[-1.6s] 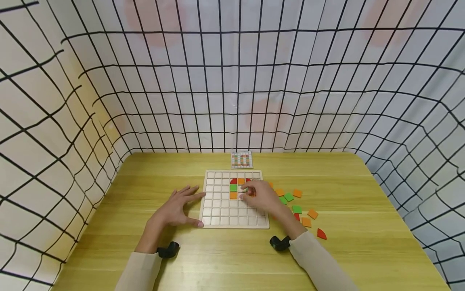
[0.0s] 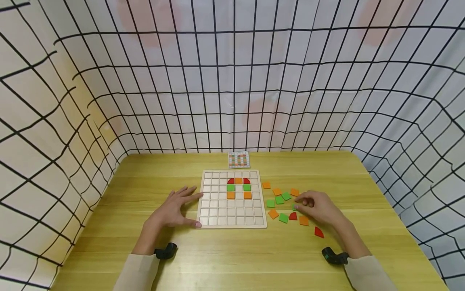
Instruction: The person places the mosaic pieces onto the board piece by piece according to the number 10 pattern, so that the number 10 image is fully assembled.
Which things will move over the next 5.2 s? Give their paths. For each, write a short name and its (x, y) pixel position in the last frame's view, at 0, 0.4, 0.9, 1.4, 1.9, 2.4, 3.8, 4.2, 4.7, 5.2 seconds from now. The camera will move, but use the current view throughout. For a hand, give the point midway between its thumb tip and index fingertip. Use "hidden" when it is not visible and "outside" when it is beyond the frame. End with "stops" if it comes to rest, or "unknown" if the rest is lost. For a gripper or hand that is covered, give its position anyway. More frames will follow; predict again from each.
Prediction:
green square tile: (295, 207) (296, 206) (296, 204) (284, 198) (263, 201) (250, 202) stops
right hand: (297, 204) (300, 206) (299, 205) (287, 199) (266, 203) (254, 204) (274, 194) (286, 195) (290, 198) (292, 198)

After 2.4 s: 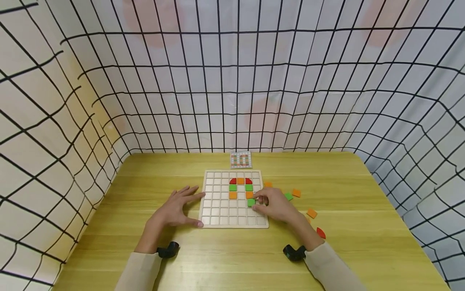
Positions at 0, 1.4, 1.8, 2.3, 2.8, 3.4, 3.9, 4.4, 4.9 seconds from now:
green square tile: (288, 196) hidden (287, 196) (290, 197) (289, 198) (286, 194) (270, 192) (250, 195) (235, 201)
right hand: (256, 204) (275, 195) (288, 196) (292, 198) (294, 199) (291, 195) (275, 194) (254, 197) (239, 203)

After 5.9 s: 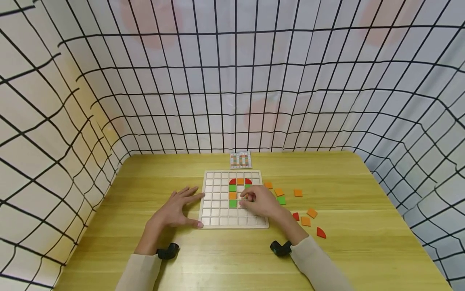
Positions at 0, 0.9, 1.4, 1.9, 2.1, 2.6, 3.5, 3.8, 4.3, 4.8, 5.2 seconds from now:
red quarter-circle tile: (321, 233) (321, 233) (321, 233) (321, 233) (321, 233) (318, 232) (287, 212) (269, 208) (254, 209) (252, 211) (250, 211)
right hand: (243, 200) (290, 206) (312, 222) (318, 233) (319, 233) (320, 233) (291, 214) (272, 211) (258, 212) (255, 212) (253, 212)

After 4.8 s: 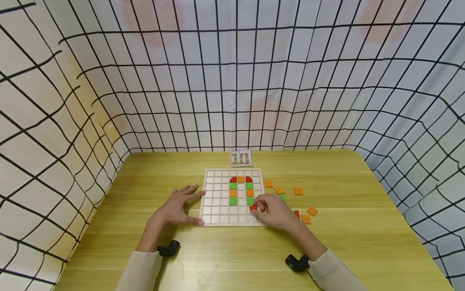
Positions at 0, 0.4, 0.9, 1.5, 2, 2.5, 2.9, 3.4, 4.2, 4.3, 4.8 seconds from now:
orange square tile: (298, 191) (298, 191) (298, 191) (298, 191) (298, 191) (298, 192) (298, 190) (275, 192) (245, 208) stops
right hand: (256, 210) (254, 210) (267, 201) (290, 195) (297, 193) (300, 193) (299, 192) (276, 195) (246, 209) stops

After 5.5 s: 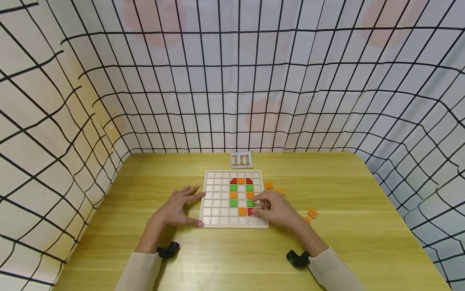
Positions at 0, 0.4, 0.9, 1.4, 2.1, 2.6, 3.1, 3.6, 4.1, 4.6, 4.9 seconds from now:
red quarter-circle tile: hidden hidden (295, 215) (295, 212) (294, 209) (282, 202) (258, 201) (235, 209) stops
right hand: (256, 206) (279, 206) (295, 213) (298, 211) (296, 211) (284, 204) (261, 204) (238, 210) (237, 212) (238, 210) (249, 203)

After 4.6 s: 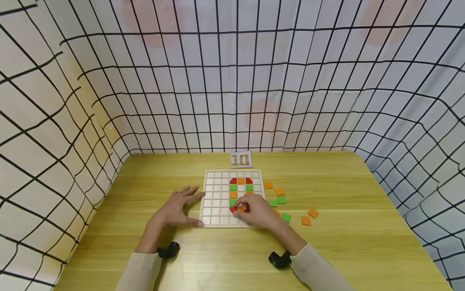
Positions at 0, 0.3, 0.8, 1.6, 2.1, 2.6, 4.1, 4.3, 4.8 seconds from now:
orange square tile: (280, 192) (280, 192) (282, 191) (285, 189) (283, 189) (265, 183) (210, 181) stops
right hand: (238, 210) (249, 203) (273, 192) (288, 190) (287, 190) (268, 184) (214, 180) (214, 180) (224, 177)

